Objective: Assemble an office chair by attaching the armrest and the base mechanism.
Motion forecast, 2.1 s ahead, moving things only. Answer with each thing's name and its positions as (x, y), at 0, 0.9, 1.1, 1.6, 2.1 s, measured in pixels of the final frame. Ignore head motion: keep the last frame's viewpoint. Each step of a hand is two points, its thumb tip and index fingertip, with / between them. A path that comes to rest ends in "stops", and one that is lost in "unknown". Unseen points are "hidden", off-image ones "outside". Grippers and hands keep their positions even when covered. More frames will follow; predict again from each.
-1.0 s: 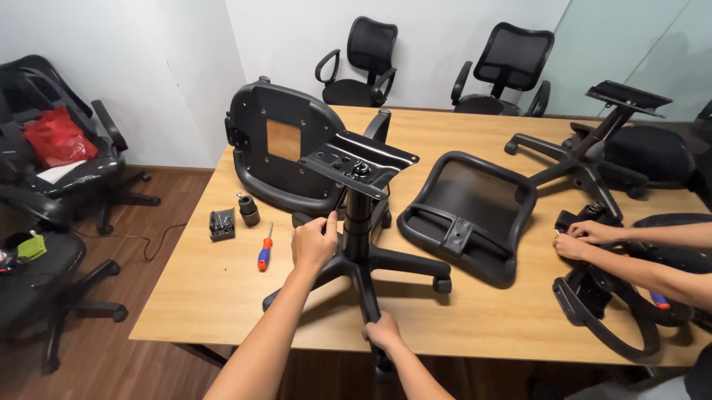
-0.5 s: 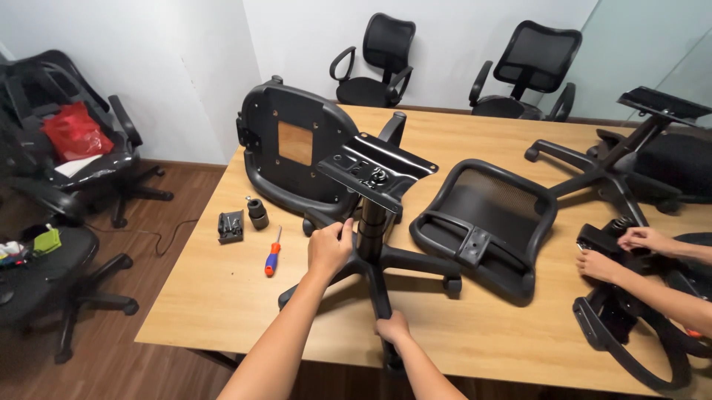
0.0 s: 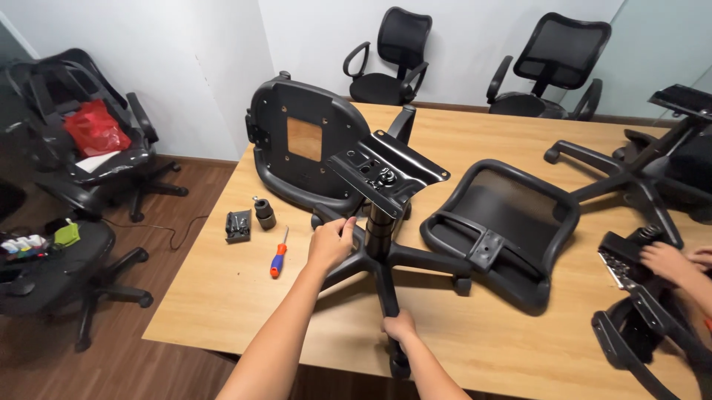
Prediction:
black five-star chair base with gas lift and seat mechanism: (380, 233) (376, 221) (375, 218) (375, 219) (367, 223)
left hand: (354, 219)/(347, 235) (350, 205)/(343, 223) (350, 203)/(343, 220) (350, 202)/(343, 219) (341, 210)/(336, 225)
right hand: (384, 326)/(387, 320) (378, 310)/(382, 303) (377, 308)/(381, 301) (376, 306)/(379, 300) (364, 312)/(373, 299)

